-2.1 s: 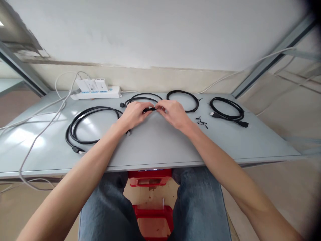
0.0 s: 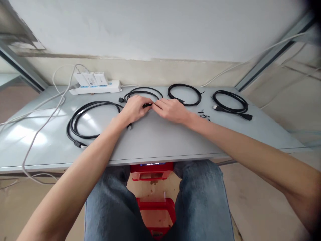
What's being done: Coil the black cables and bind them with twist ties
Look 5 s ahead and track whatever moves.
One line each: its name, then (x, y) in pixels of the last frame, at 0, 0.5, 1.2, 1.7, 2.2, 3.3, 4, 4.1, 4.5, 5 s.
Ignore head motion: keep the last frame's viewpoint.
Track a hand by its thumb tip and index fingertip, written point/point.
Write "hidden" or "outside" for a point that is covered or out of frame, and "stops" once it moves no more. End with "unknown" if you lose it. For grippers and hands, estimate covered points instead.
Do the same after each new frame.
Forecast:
right hand: (156, 105)/(154, 113) (160, 103)/(156, 109) (156, 104)/(157, 107) (155, 104)/(154, 107) (154, 102)/(157, 105) (156, 103)/(155, 108) (161, 101)/(161, 106) (162, 99)/(161, 104) (161, 108)/(161, 109) (164, 105)/(163, 103)

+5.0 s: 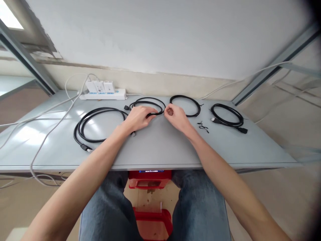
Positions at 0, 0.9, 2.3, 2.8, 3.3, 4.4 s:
black twist tie: (164, 112) (162, 114) hidden (160, 114) (159, 114) (168, 106)
right hand: (166, 115)/(165, 113) (163, 114)/(161, 117) (166, 113)/(160, 112) (162, 116)/(159, 121) (159, 115)/(161, 117) (171, 107)/(169, 108)

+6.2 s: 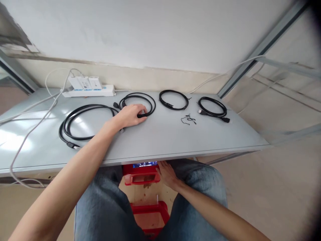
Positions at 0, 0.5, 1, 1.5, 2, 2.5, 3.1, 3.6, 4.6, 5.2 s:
coiled black cable: (137, 104) (137, 105) (137, 105) (137, 105) (137, 105) (137, 103) (142, 108) (143, 109) stops
left hand: (145, 118)/(145, 115) (144, 118)/(145, 115) (144, 118)/(145, 115) (144, 118)/(146, 115) (144, 118)/(146, 115) (145, 115)/(148, 111) (150, 122)/(154, 118) (150, 114)/(150, 112) (117, 105)/(120, 104) (135, 105)/(130, 105)
right hand: (158, 169)/(155, 160) (159, 168)/(155, 161) (158, 168)/(153, 161) (159, 167)/(155, 161) (161, 172)/(154, 163) (163, 90)/(158, 93) (150, 108)/(146, 100) (157, 105)/(153, 100) (159, 104)/(158, 97) (160, 105)/(158, 102)

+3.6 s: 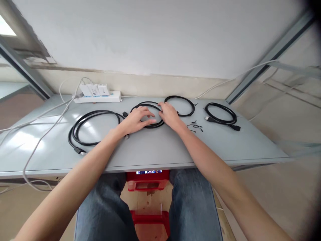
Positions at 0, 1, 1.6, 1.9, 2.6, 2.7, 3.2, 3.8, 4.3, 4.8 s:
left hand: (155, 120)/(155, 118) (122, 110)/(126, 110) (140, 111)/(136, 110) (138, 108)/(136, 110) (139, 109)/(135, 100) (140, 109)/(135, 101) (140, 105)/(137, 102) (140, 105)/(135, 101) (138, 95)/(140, 103) (137, 102)/(134, 104)
right hand: (162, 111)/(158, 105) (164, 110)/(163, 102) (165, 110)/(163, 108) (164, 111)/(162, 109) (165, 104)/(162, 100) (167, 101)/(162, 98) (169, 99)/(165, 96) (161, 105)/(162, 103) (149, 100)/(155, 108) (157, 98)/(155, 102)

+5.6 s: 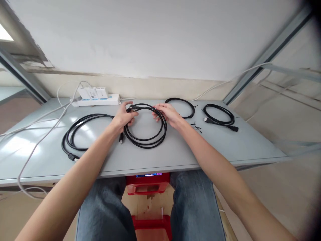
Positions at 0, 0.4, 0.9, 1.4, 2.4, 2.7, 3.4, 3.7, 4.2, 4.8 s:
left hand: (139, 116)/(134, 104) (133, 117)/(137, 108) (132, 118)/(136, 111) (132, 118)/(136, 113) (135, 117)/(136, 114) (135, 117)/(136, 114) (137, 119)/(141, 113) (138, 117)/(140, 114) stops
right hand: (155, 107)/(153, 109) (156, 112)/(153, 111) (155, 116)/(153, 117) (160, 116)/(152, 116) (157, 116)/(153, 117) (158, 116)/(153, 117) (158, 115)/(153, 114) (156, 111)/(153, 112) (155, 111)/(150, 111) (150, 113)/(147, 117)

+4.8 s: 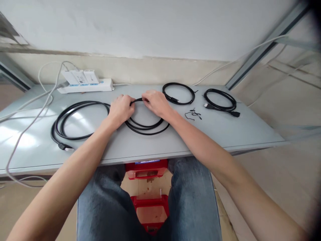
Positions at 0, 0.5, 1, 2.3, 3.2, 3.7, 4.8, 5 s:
coiled black cable: (147, 116) (148, 117) (147, 115) (147, 117) (143, 113) (150, 94) (143, 104) (142, 107)
black twist tie: (142, 99) (154, 85) (186, 99) (205, 117) stops
left hand: (132, 103)/(135, 101) (131, 103)/(134, 102) (131, 104)/(134, 104) (133, 99)/(133, 93) (123, 88)/(122, 85) (130, 91)/(128, 102) (131, 93)/(125, 99) (133, 95)/(125, 99)
right hand: (147, 99)/(143, 104) (153, 86)/(156, 87) (186, 92)/(187, 99) (148, 105)/(144, 99) (150, 97)/(149, 100) (164, 84)/(164, 86) (149, 95)/(153, 86) (152, 100)/(149, 86)

